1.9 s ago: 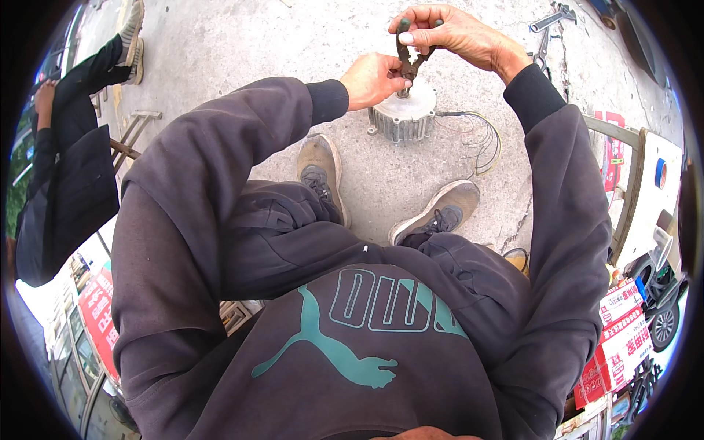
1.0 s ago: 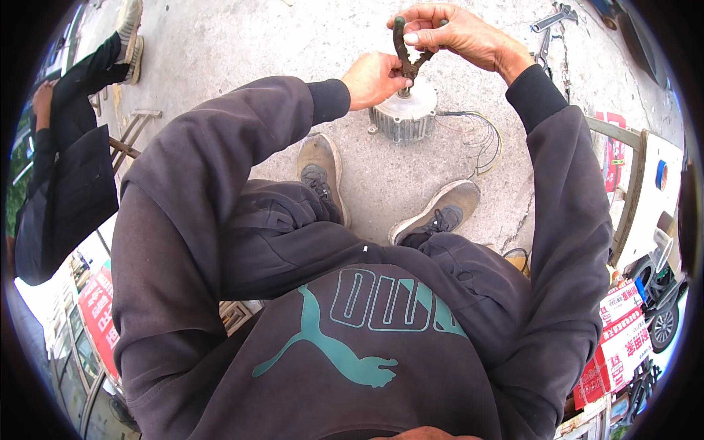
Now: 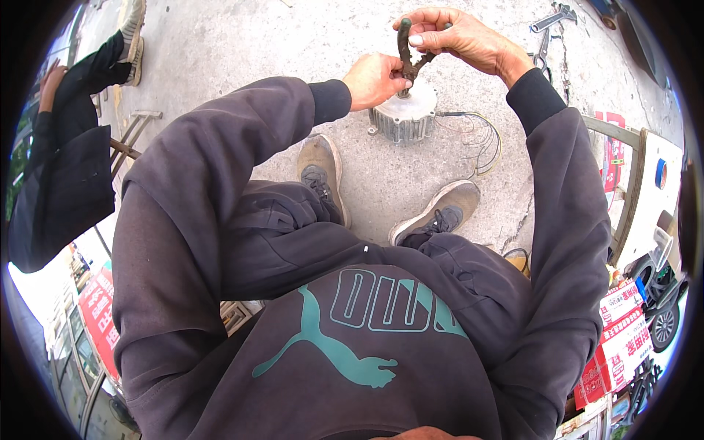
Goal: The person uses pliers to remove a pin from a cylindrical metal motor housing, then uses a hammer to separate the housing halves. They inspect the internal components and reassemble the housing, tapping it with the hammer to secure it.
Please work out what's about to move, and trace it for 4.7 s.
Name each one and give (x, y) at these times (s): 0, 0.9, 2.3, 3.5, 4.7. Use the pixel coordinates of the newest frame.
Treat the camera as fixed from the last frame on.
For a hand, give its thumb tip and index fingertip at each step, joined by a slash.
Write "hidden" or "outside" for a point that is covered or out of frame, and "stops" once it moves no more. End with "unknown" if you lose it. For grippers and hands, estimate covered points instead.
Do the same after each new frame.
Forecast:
green-handled pliers: (411, 66) (410, 63) (418, 57) (423, 58) (424, 57)
right hand: (411, 41)/(394, 29) (401, 39)/(386, 32) (411, 25)/(424, 25) (428, 20)/(435, 26) (425, 32)/(430, 35)

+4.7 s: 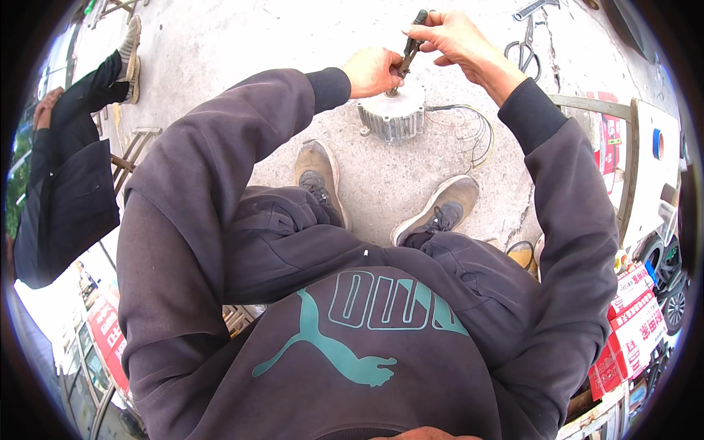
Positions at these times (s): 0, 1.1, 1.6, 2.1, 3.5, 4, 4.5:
green-handled pliers: (409, 55) (408, 49) (398, 52) (388, 53) (397, 52) (447, 49) (468, 82)
left hand: (400, 83)/(399, 74) (400, 86)/(402, 77) (402, 86)/(396, 81) (405, 84)/(398, 85) (405, 79)/(398, 81) (443, 85)/(430, 77) (431, 83)/(423, 93)
right hand: (406, 29)/(413, 33) (403, 24)/(407, 30) (391, 21)/(397, 36) (381, 23)/(382, 37) (405, 14)/(398, 27) (467, 1)/(444, 4) (519, 68)/(491, 49)

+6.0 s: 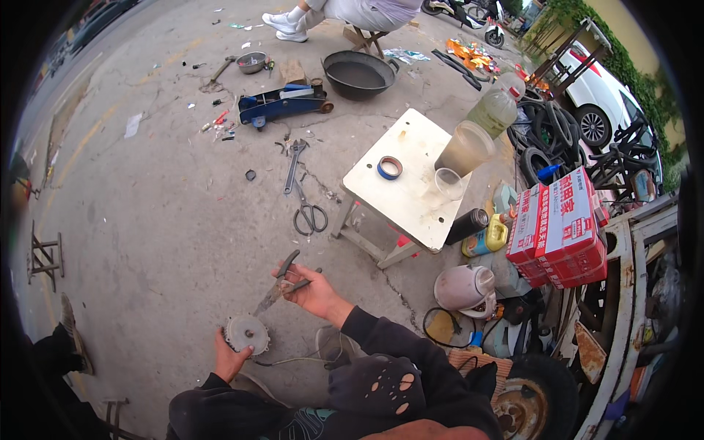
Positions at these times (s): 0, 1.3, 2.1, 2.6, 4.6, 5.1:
green-handled pliers: (280, 287) (298, 293) (296, 294) (232, 266) (267, 339) (267, 353)
ribbed cylindrical metal motor with wires: (248, 335) (246, 322) (244, 320) stops
left hand: (249, 349)/(221, 327) (245, 332)/(245, 320) (243, 325)/(247, 315) (211, 267)/(227, 262) (260, 329)/(264, 330) (254, 337)/(265, 336)
right hand: (297, 264)/(280, 263) (313, 269)/(294, 270) (309, 271)/(291, 271) (250, 273)/(243, 239) (275, 354)/(280, 342) (270, 357)/(267, 371)

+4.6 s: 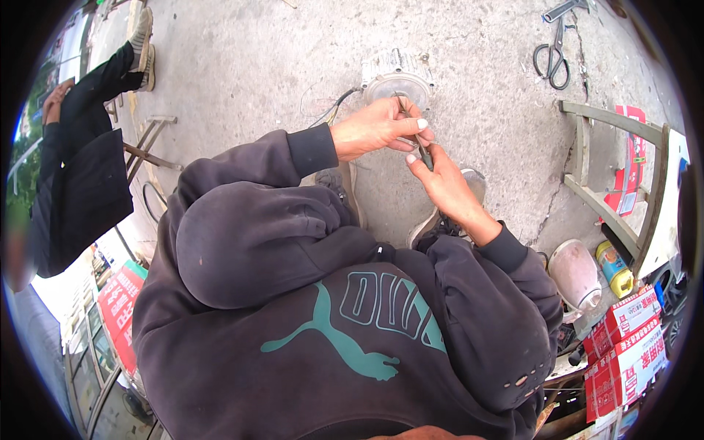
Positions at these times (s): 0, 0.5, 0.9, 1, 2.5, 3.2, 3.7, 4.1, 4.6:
green-handled pliers: (416, 136) (405, 155) (409, 144) (410, 140) (411, 138) stops
left hand: (425, 123)/(424, 124) (404, 124)/(418, 132) (407, 114)/(421, 126) stops
right hand: (409, 161)/(420, 147) (406, 165)/(385, 174) (414, 149)/(381, 155) (417, 147)/(385, 154) (420, 139)/(403, 151) (418, 140)/(391, 148) (420, 138)/(396, 147) (419, 136)/(389, 145) (416, 134)/(384, 147)

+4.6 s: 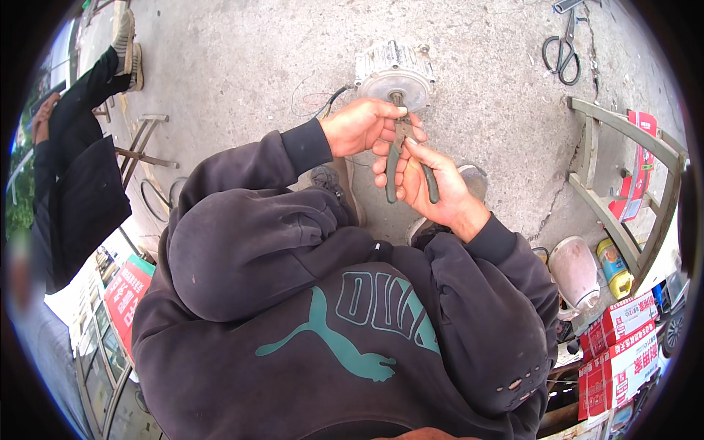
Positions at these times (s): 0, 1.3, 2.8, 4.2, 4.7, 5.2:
green-handled pliers: (405, 139) (424, 163) (557, 188) (557, 188) hidden hidden
ribbed cylindrical metal motor with wires: (395, 76) (395, 76) (431, 111) (420, 107) (428, 111) (428, 111)
left hand: (404, 109)/(418, 124) (410, 127)/(424, 145) (402, 139)/(406, 69) (421, 122)/(405, 66) (384, 80)/(377, 45) (378, 225)/(396, 204)
right hand: (415, 135)/(381, 150) (434, 164)/(410, 184) (433, 148)/(451, 121) (442, 107)/(443, 96) (492, 80)/(498, 59) unknown

